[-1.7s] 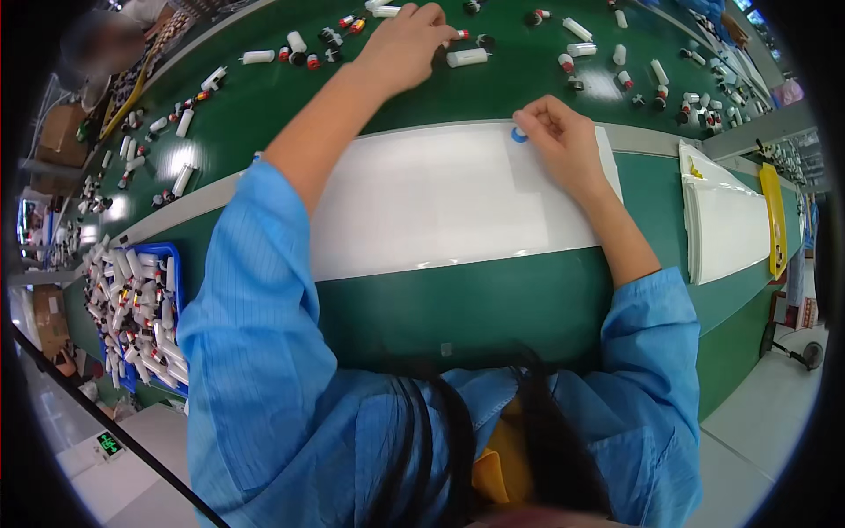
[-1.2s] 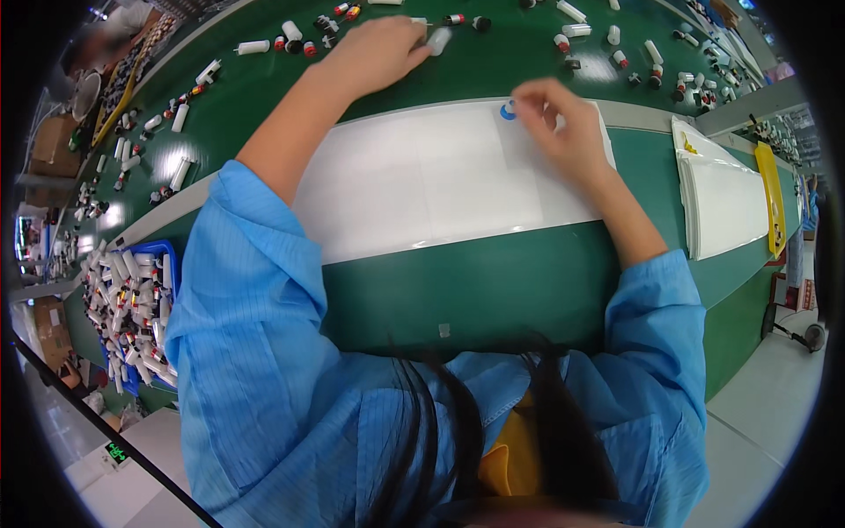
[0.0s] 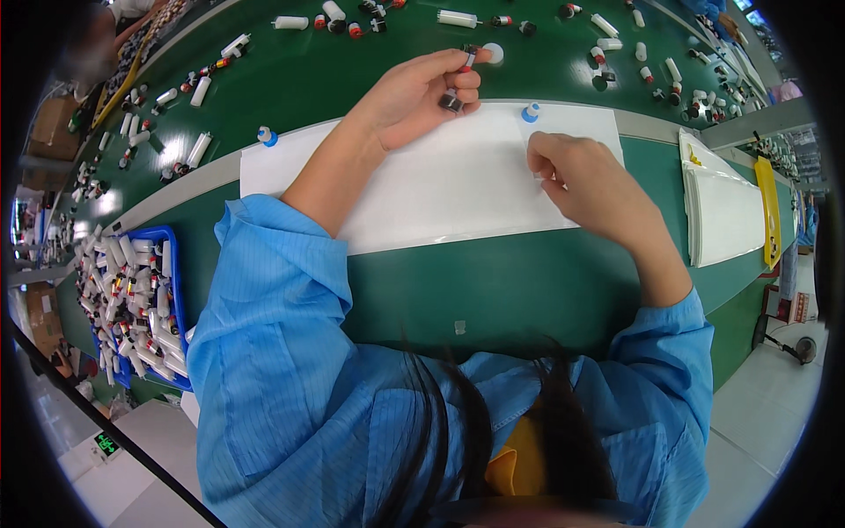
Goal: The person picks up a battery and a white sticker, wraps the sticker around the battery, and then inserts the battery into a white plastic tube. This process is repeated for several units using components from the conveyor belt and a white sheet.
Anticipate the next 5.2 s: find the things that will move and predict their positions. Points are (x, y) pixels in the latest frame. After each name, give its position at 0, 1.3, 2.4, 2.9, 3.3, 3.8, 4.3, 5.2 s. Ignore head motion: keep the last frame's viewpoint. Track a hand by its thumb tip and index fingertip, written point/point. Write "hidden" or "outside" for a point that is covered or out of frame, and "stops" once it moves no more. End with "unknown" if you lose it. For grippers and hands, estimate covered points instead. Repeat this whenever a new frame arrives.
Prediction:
wired battery with white tube and black cap: (467, 66) (486, 71) (599, 73) stops
wired battery with white tube and black cap: hidden hidden (419, 6) (343, 32) (401, 72) (391, 71) (423, 76) (410, 85)
white sticker: hidden hidden hidden hidden (566, 165) (475, 94) (461, 68) (455, 68)
left hand: (462, 52)/(489, 61) (472, 51)/(513, 52) (428, 3)/(399, 10) (342, 36)/(344, 33) (396, 65)/(398, 49) (405, 50)/(418, 63) (450, 80)/(478, 51) (435, 64)/(478, 61)
right hand: (556, 178)/(547, 164) (512, 63)/(522, 65) (546, 152)/(529, 122) (535, 203)/(521, 185) (571, 162)/(581, 154) (501, 83)/(516, 77) (481, 77)/(508, 71) (469, 72)/(495, 71)

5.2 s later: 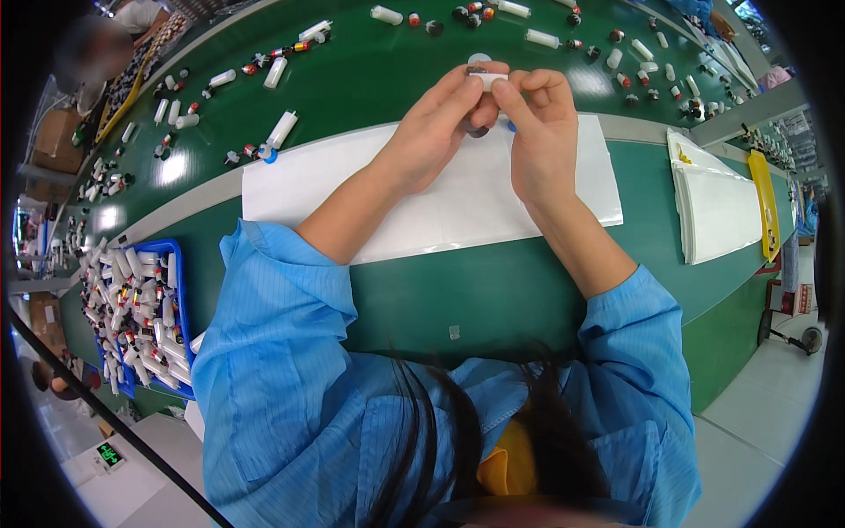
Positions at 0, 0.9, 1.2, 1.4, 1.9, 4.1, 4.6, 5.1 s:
wired battery with white tube and black cap: (479, 86) (536, 52) (545, 61) stops
wired battery with white tube and black cap: hidden hidden hidden hidden (393, 49) (433, 89) (494, 67) (520, 67)
wired battery with white tube and black cap: (251, 150) (251, 150) (251, 150) (251, 150) (251, 150) (251, 150) (293, 133) (322, 123)
left hand: (475, 76)/(506, 76) (450, 32)/(438, 23) (442, 9)/(425, 11) (423, 6)/outside (409, 39)/(407, 42) (434, 63)/(478, 80) (377, 87)/(392, 76) (305, 131)/(314, 117)
right hand: (504, 84)/(523, 84) (533, 54)/(543, 23) (544, 86)/(541, 49) (506, 244)/(492, 221) (519, 241)/(510, 231) (474, 71)/(482, 64) (499, 67)/(504, 23) (521, 242)/(499, 220)

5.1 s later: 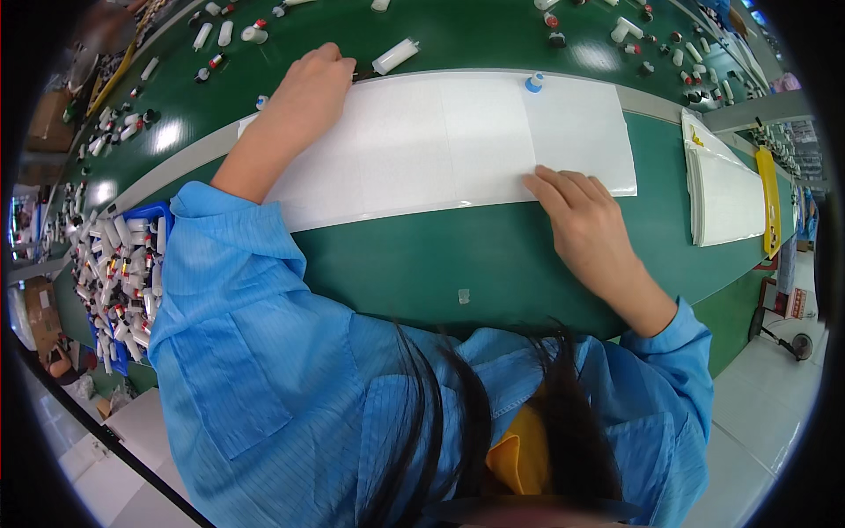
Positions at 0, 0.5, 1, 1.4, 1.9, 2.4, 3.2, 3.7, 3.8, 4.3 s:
wired battery with white tube and black cap: (359, 69) (438, 30) (481, 27) (481, 29) (482, 48) (585, 21) (600, 39) stops
wired battery with white tube and black cap: hidden hidden outside outside outside outside (366, 38) (429, 33) (433, 33) (456, 40)
white sticker: hidden (505, 69) (498, 31) (494, 34) (498, 42) hidden hidden hidden hidden hidden
left hand: (339, 76)/(348, 64) (434, 24)/(449, 27) (478, 39)/(502, 24) (475, 28)/(505, 29) (468, 27)/(533, 57) outside (348, 56)/(359, 41) (421, 29)/(442, 32) (428, 29)/(452, 31) (455, 51)/(478, 32)
right hand: (557, 195)/(539, 172) (514, 82)/(521, 67) (519, 36)/(535, 38) (513, 38)/(527, 42) (509, 42)/(494, 6) (560, 29)/outside (507, 96)/(497, 84) (517, 98)/(500, 84) (523, 104)/(507, 87) (488, 40)/(501, 38)

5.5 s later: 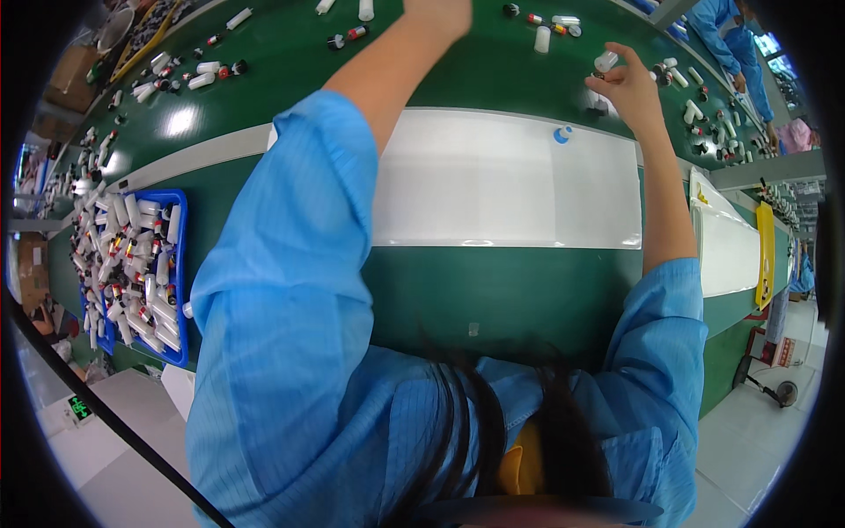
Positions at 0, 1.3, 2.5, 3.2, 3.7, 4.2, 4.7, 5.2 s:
wired battery with white tube and black cap: hidden (433, 88) (549, 89) (558, 87) (591, 94) stops
wired battery with white tube and black cap: (355, 33) (355, 33) (355, 33) (414, 34) (449, 37) (449, 48) (474, 58) (507, 84)
white sticker: hidden (561, 122) (535, 85) hidden hidden hidden hidden hidden
white sticker: hidden hidden hidden hidden hidden hidden (531, 94) (509, 70)
left hand: (447, 3)/outside (420, 83)/(423, 72) (524, 81)/(553, 86) (479, 44)/(471, 49) (429, 51)/(425, 48) (444, 34)/(443, 48) (479, 56)/(504, 56) (503, 67)/(533, 70)
right hand: (583, 79)/(598, 48) (563, 132)/(572, 114) (554, 92)/(561, 92) (557, 79)/(576, 44) (530, 168)/(507, 131) (532, 152)/(518, 134) (541, 104)/(553, 89) (525, 77)/(536, 78)

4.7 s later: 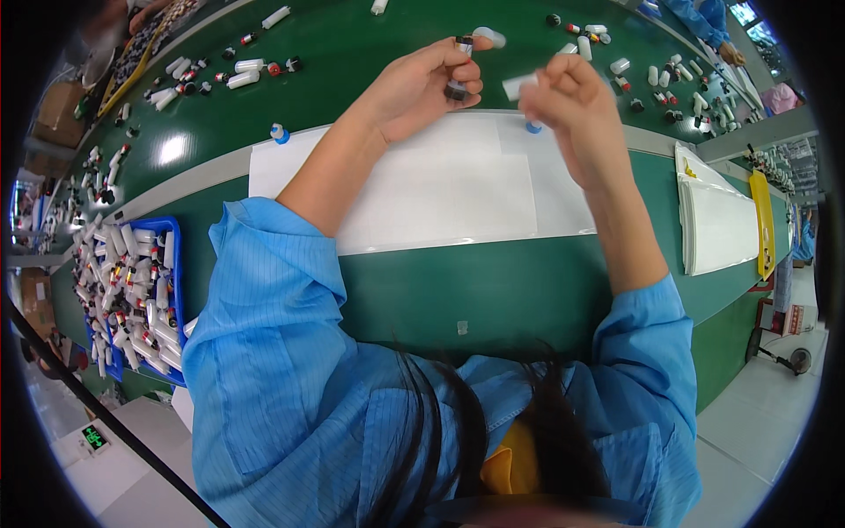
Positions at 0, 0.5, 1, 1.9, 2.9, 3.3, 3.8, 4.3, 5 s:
wired battery with white tube and black cap: (463, 53) (493, 72) (496, 83) (565, 80) (565, 80) (565, 80) (565, 80) hidden hidden
wired battery with white tube and black cap: (275, 69) (275, 69) (275, 69) (367, 57) (457, 79) (479, 91) (483, 91) (470, 101) (560, 78)
wired battery with white tube and black cap: (220, 77) (220, 77) (220, 77) (220, 77) (220, 77) (220, 77) (220, 77) (220, 77) (296, 41)
white sticker: (519, 86) (497, 65) (510, 70) hidden hidden hidden hidden hidden hidden
left hand: (466, 54)/(490, 53) (490, 62)/(519, 63) (477, 67)/(480, 84) (363, 67)/(356, 50) (459, 65)/(485, 68) (477, 85)/(504, 80) (474, 75)/(506, 84) (475, 79)/(518, 113) (289, 56)/(292, 50)
right hand: (529, 95)/(540, 80) (512, 71)/(523, 71) (512, 71)/(517, 40) (517, 172)/(507, 153) (522, 86)/(537, 85) (512, 86)/(532, 88) (507, 82)/(520, 83) (504, 91)/(493, 53) (503, 195)/(483, 170)

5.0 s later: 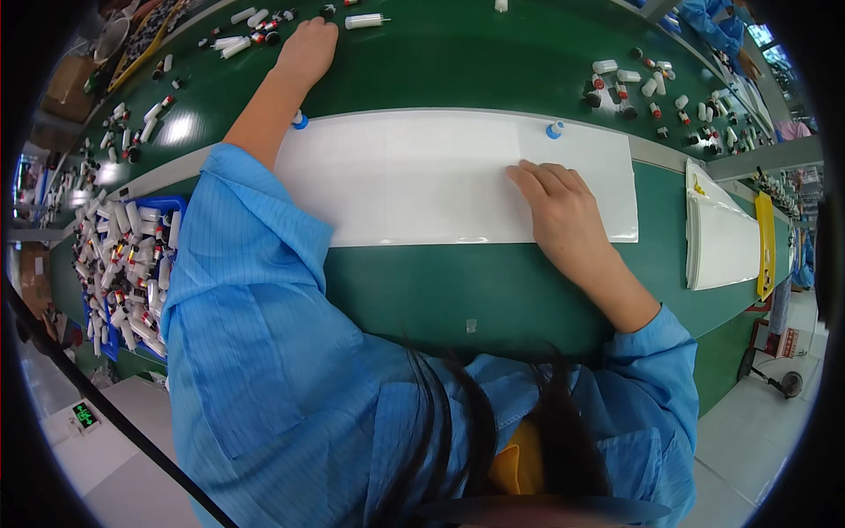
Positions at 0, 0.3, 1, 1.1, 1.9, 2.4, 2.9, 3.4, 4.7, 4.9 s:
wired battery with white tube and black cap: (330, 25) (359, 25) (503, 72) (510, 67) (527, 82) (581, 73) (588, 70) (588, 70) (588, 70) hidden
wired battery with white tube and black cap: outside outside outside outside outside outside outside (399, 30) (485, 70) (485, 80)
white sticker: hidden hidden (550, 74) (547, 69) (522, 75) hidden hidden hidden hidden hidden
white sticker: hidden hidden hidden hidden hidden hidden hidden hidden (530, 79) (558, 61)
left hand: (322, 39)/(325, 34) (357, 34)/(353, 21) (496, 63)/(521, 70) (500, 69)/(526, 68) (503, 58)/(543, 91) outside outside (392, 44)/(382, 38) (489, 68)/(509, 70) (483, 100)/(486, 85)
right hand: (535, 188)/(519, 163) (537, 181)/(523, 158) (563, 80)/(573, 87) (568, 79)/(576, 88) (534, 81)/(525, 74) (578, 67)/(581, 50) (520, 220)/(505, 187) (527, 186)/(514, 165) (558, 83)/(565, 78) (534, 70)/(567, 60)

